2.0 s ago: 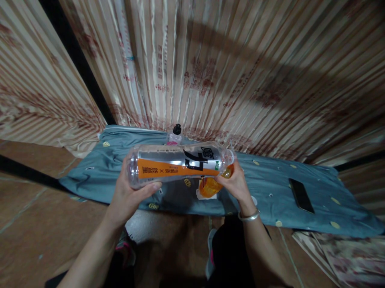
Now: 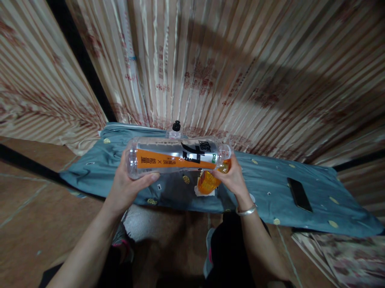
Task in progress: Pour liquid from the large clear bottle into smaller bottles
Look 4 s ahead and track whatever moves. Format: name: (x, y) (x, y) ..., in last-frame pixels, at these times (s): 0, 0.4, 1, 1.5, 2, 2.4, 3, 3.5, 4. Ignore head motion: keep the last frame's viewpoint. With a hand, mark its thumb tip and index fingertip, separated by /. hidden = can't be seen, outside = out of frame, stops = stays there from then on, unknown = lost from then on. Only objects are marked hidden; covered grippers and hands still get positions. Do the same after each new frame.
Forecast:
left hand: (162, 172)/(149, 160) (161, 172)/(150, 159) (161, 172)/(149, 159) (161, 172)/(146, 152) (161, 172)/(147, 152) (161, 171)/(148, 154) (162, 172)/(149, 158) (162, 172)/(149, 153) (162, 171)/(150, 161)

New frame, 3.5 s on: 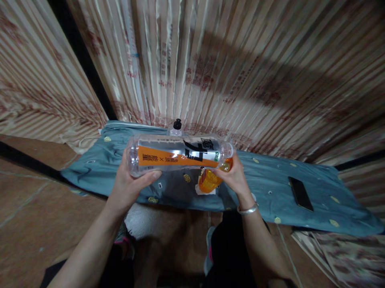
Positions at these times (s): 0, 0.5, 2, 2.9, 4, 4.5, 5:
left hand: (163, 170)/(150, 152) (163, 170)/(151, 159) stops

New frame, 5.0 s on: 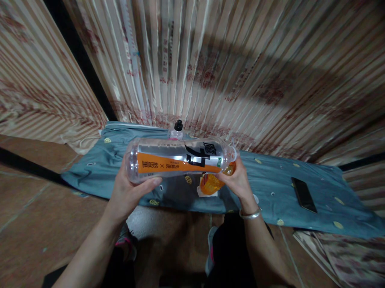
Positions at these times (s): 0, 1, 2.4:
left hand: (164, 176)/(152, 164) (163, 177)/(143, 144) (161, 175)/(141, 144)

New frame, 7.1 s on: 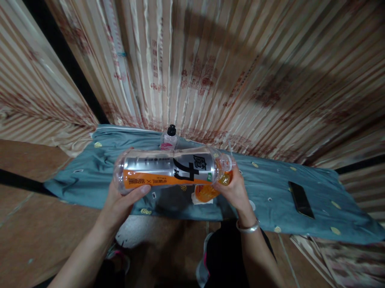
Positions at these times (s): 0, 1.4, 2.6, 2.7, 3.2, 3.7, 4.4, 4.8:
left hand: (151, 183)/(135, 152) (155, 189)/(136, 155) (157, 192)/(132, 153) stops

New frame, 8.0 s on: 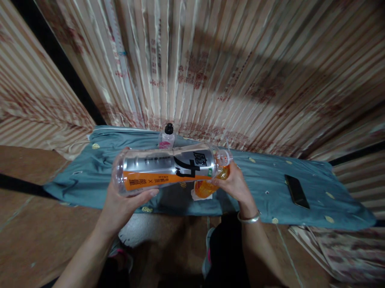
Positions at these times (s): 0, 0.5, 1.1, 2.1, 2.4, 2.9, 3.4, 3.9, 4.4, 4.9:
left hand: (158, 184)/(137, 152) (159, 185)/(136, 152) (157, 186)/(135, 154) (158, 187)/(134, 152) (158, 188)/(134, 152) (158, 186)/(131, 150) (159, 188)/(129, 152) (161, 188)/(132, 160) (160, 187)/(130, 158) (161, 190)/(129, 156)

